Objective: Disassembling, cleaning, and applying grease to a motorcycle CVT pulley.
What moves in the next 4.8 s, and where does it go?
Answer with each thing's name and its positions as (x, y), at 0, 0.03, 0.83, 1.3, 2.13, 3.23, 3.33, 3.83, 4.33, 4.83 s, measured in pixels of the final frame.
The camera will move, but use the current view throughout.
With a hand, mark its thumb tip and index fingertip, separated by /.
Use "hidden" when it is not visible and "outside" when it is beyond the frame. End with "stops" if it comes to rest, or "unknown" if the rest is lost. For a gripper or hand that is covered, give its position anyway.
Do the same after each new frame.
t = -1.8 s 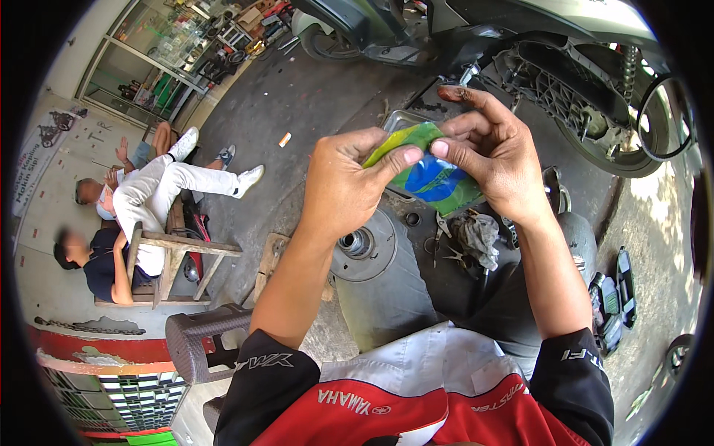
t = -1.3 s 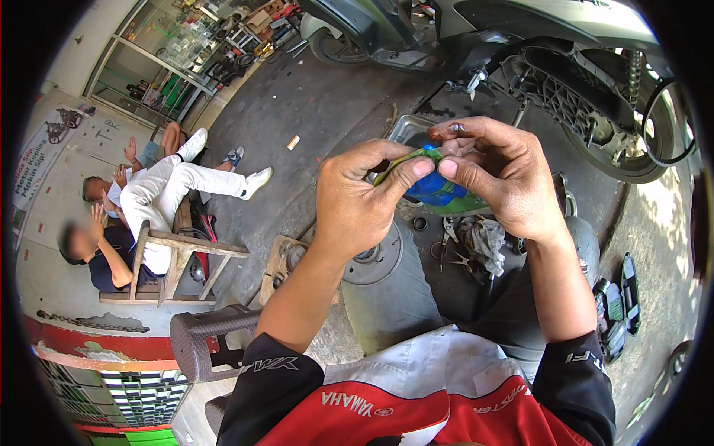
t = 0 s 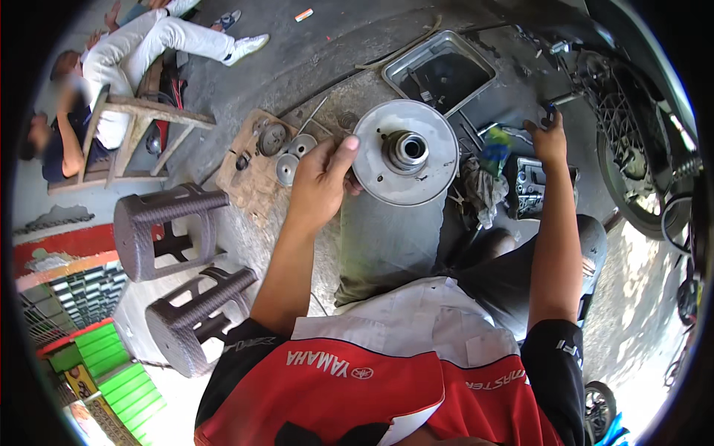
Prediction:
metal CVT pulley with hub: (405, 153) (404, 152) (380, 141) (377, 138) (372, 134) (374, 133) stops
left hand: (352, 136)/(360, 155) (353, 136)/(361, 153) (391, 145)/(362, 125) (384, 139)/(359, 124) (378, 130)/(356, 120) (379, 132)/(355, 119) (379, 133)/(356, 120) (382, 133)/(358, 118) (381, 134)/(357, 119) (385, 139)/(357, 119)
right hand: (528, 124)/(554, 109) (528, 120)/(551, 105) (417, 237)/(444, 126) (409, 235)/(418, 126) (390, 236)/(416, 117) (421, 208)/(418, 119) (403, 237)/(412, 128) (509, 136)/(423, 115) (384, 239)/(408, 146) (441, 182)/(416, 120)

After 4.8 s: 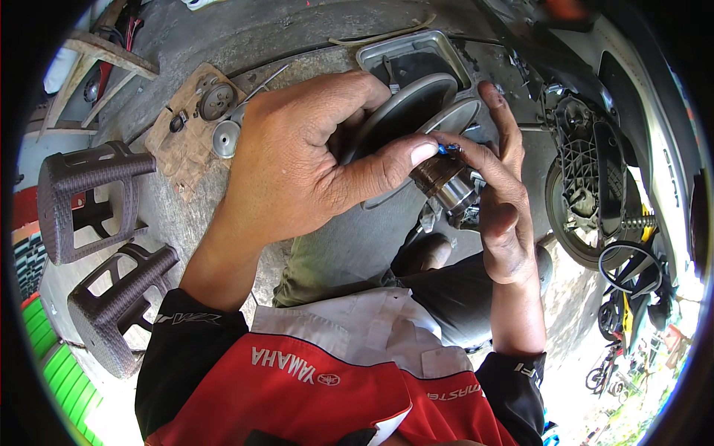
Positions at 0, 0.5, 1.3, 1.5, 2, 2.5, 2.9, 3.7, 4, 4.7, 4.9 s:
metal CVT pulley with hub: (421, 146) (418, 147) (417, 146) (417, 146) (420, 148) (421, 148) (422, 145) (441, 132) (421, 144) stops
left hand: (427, 158)/(388, 116) (424, 160)/(385, 116) (421, 155)/(385, 112) (422, 155)/(387, 112) (426, 161)/(389, 116) (426, 163)/(391, 121) (430, 150)/(397, 114) (359, 104)/(392, 129) (395, 138)/(363, 137) (404, 173)/(376, 131) (410, 171)/(382, 130)
right hand: (497, 238)/(443, 136) (435, 276)/(470, 147) (448, 286)/(472, 150) (441, 293)/(461, 151) (524, 255)/(463, 140) (396, 267)/(438, 151) (455, 269)/(475, 151) (506, 165)/(513, 133) (507, 191)/(520, 141) (407, 252)/(437, 149) (419, 253)/(447, 144)

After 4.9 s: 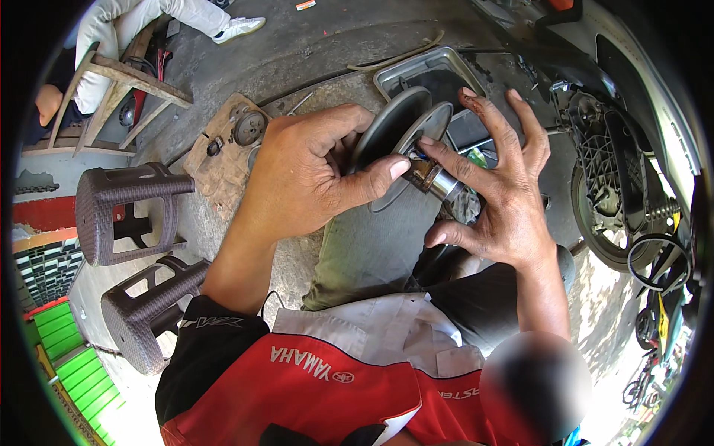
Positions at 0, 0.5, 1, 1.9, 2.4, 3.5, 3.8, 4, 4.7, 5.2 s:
green and blue grease pouch: (473, 171) (473, 171) (473, 171) (507, 140) (610, 153) (565, 210) (560, 221) (558, 222) (555, 239) (545, 248)
metal CVT pulley with hub: (409, 153) (402, 151) (461, 154) (472, 169) stops
left hand: (398, 171)/(375, 140) (381, 155)/(367, 138) (337, 142)/(346, 140) (318, 104)/(319, 95) (585, 112)/(574, 107) (569, 208)/(554, 191) (573, 209)/(555, 197) (572, 207)/(554, 197) (572, 212)/(559, 196) (574, 220)/(559, 207)
right hand: (419, 247)/(437, 147) (451, 207)/(469, 131) (493, 166)/(513, 165) (506, 148)/(523, 150) (591, 188)/(620, 162) (572, 223)/(612, 160) (573, 225)/(609, 166) (575, 224)/(610, 167) (583, 226)/(607, 186) (575, 229)/(579, 207)

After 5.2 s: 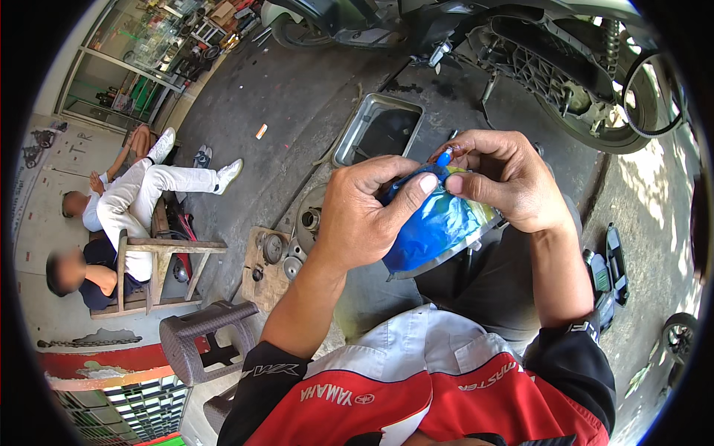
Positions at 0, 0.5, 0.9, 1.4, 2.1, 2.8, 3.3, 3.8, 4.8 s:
green and blue grease pouch: (435, 223) (449, 195) (521, 168) (495, 219) stops
metal CVT pulley with hub: (312, 220) (312, 220) (312, 220) (297, 236) (253, 266) (281, 247) (290, 241) stops
left hand: (433, 181)/(426, 180) (406, 176)/(393, 150) (250, 236)/(261, 236) (295, 232)/(318, 246) (281, 232)/(275, 237) (291, 233)/(282, 235) stops
right hand: (448, 185)/(436, 163) (471, 153)/(458, 107) (533, 160)/(532, 136) (567, 185)/(580, 169) (381, 256)/(377, 176) (329, 294)/(322, 216) (333, 302)/(326, 213) (296, 298)/(311, 211) (319, 309)/(319, 223)

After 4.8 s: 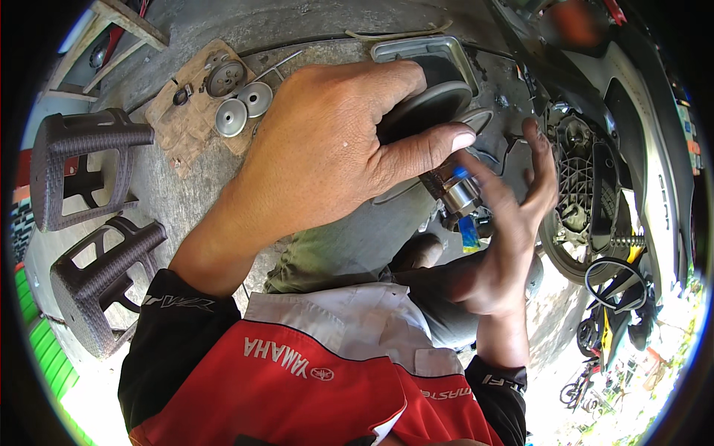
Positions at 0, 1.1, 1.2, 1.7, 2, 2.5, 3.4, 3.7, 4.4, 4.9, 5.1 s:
left hand: (449, 140)/(408, 114) (461, 151)/(418, 116) (457, 148)/(415, 117) (456, 147)/(417, 116) (453, 146)/(416, 113) (458, 150)/(416, 117) (455, 149)/(418, 113) (456, 150)/(419, 111) (457, 148)/(422, 108) stops
right hand: (429, 283)/(464, 153) (457, 263)/(464, 140) (414, 265)/(463, 147) (407, 270)/(484, 145) (397, 274)/(465, 150) (476, 269)/(470, 149) (526, 249)/(465, 146) (460, 259)/(470, 154) (523, 246)/(499, 155) (565, 221)/(476, 160) (509, 274)/(470, 157)

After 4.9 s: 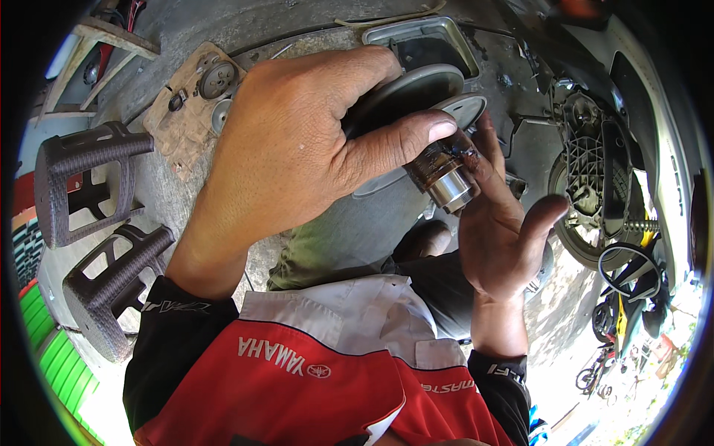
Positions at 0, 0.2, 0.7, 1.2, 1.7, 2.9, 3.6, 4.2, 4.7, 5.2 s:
metal CVT pulley with hub: (419, 135) (418, 137) (421, 137) (422, 133) (414, 133) (518, 169) (508, 181) (492, 178) (480, 164) (441, 144)
left hand: (439, 134)/(396, 99) (440, 138)/(397, 98) (442, 140)/(398, 97) (441, 135)/(395, 98) (429, 113)/(385, 86) (498, 177)/(506, 202) (500, 205)/(505, 217) (482, 208)/(492, 219) (470, 198)/(483, 223) (441, 171)/(453, 199)
right hand: (570, 212)/(465, 147) (498, 280)/(460, 143) (555, 238)/(470, 134) (397, 261)/(443, 135) (393, 282)/(426, 189) (520, 310)/(541, 215) (548, 311)/(525, 201) (521, 318)/(523, 220) (495, 353)/(534, 202) (484, 334)/(529, 201)

